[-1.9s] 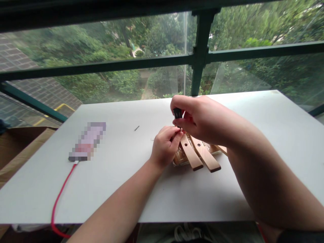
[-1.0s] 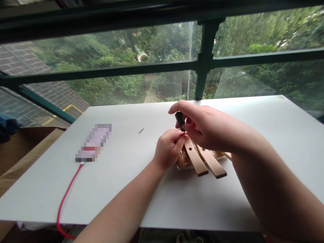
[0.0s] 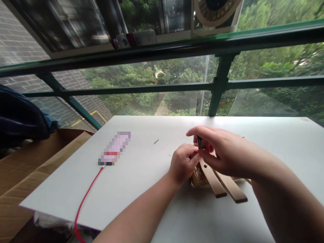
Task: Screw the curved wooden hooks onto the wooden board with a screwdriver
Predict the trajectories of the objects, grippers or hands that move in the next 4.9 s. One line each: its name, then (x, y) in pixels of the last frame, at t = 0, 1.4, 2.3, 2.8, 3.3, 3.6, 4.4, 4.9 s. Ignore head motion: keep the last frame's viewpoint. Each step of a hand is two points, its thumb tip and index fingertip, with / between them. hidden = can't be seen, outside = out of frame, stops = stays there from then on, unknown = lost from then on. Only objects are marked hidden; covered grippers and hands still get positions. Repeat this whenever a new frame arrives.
small screwdriver with dark handle: (200, 143) (202, 138) (206, 138) stops
right hand: (205, 151)/(191, 139) (204, 144)/(203, 142) (209, 142)/(199, 139) (199, 145)/(201, 138) (204, 143)/(202, 140) (199, 143)/(205, 137) (202, 143)/(200, 140) (199, 144)/(209, 139)

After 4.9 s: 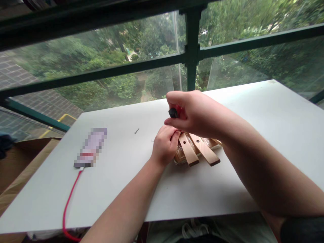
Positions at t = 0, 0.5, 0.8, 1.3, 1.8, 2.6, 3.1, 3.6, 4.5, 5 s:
left hand: (179, 132)/(181, 134) (178, 133)/(175, 135) (175, 132)/(175, 136) (177, 132)/(176, 136) (177, 132)/(176, 137) (179, 132)/(179, 137) (179, 132)/(179, 137) (178, 132)/(179, 137) (178, 132)/(177, 138) (177, 131)/(178, 134)
right hand: (169, 123)/(178, 115) (169, 123)/(180, 115) (173, 125)/(174, 116) (175, 121)/(180, 113) (173, 123)/(173, 112) (170, 125)/(179, 118) (176, 122)/(174, 121) (173, 126)/(169, 117) (170, 123)/(181, 115) (178, 121)/(162, 114)

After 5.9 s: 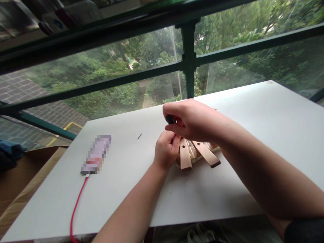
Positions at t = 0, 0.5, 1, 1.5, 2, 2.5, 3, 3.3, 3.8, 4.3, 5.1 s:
right hand: (169, 128)/(172, 123) (171, 132)/(163, 124) (173, 127)/(173, 122) (176, 130)/(160, 122) (174, 127)/(171, 125) (168, 131)/(173, 124) (172, 126)/(168, 123) (170, 129)/(172, 125) (172, 128)/(168, 123) (176, 130)/(171, 127) (174, 130)/(177, 125)

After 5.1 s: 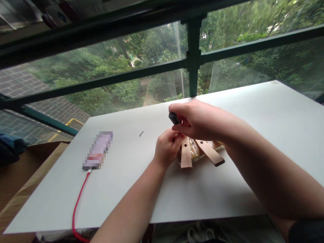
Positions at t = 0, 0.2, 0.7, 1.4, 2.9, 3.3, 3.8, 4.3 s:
right hand: (178, 127)/(181, 122) (179, 127)/(180, 123) (178, 126)/(180, 122) (179, 123)/(164, 117) (176, 123)/(175, 118) (174, 126)/(170, 117) (175, 124)/(173, 120) (174, 125)/(173, 117)

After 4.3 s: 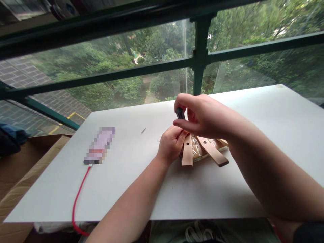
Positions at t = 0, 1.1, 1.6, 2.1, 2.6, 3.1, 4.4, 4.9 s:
right hand: (179, 123)/(179, 115) (187, 121)/(173, 117) (180, 125)/(183, 119) (179, 123)/(182, 118) (177, 123)/(182, 117) (185, 122)/(178, 122) (183, 121)/(179, 118) (181, 124)/(174, 114)

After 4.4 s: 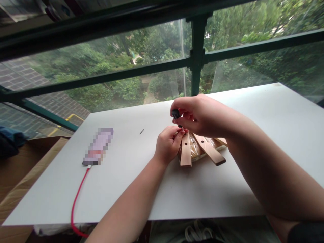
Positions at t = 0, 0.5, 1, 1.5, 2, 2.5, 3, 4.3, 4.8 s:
curved wooden hook: (186, 150) (186, 150) (186, 149) (186, 150) (186, 150) (185, 150) (186, 150) (194, 149) (194, 149)
left hand: (183, 132)/(185, 132) (182, 132)/(184, 134) (183, 131)/(187, 133) (183, 132)/(185, 135) (184, 131)/(187, 133) (183, 132)/(185, 135) (184, 131)/(188, 134) (184, 138)/(184, 137) (184, 139)/(184, 136)
right hand: (180, 121)/(176, 118) (178, 124)/(171, 114) (177, 121)/(176, 118) (175, 123)/(180, 117) (178, 122)/(176, 119) (175, 125)/(176, 117) (178, 122)/(172, 119) (180, 118)/(169, 116) (177, 119)/(175, 115)

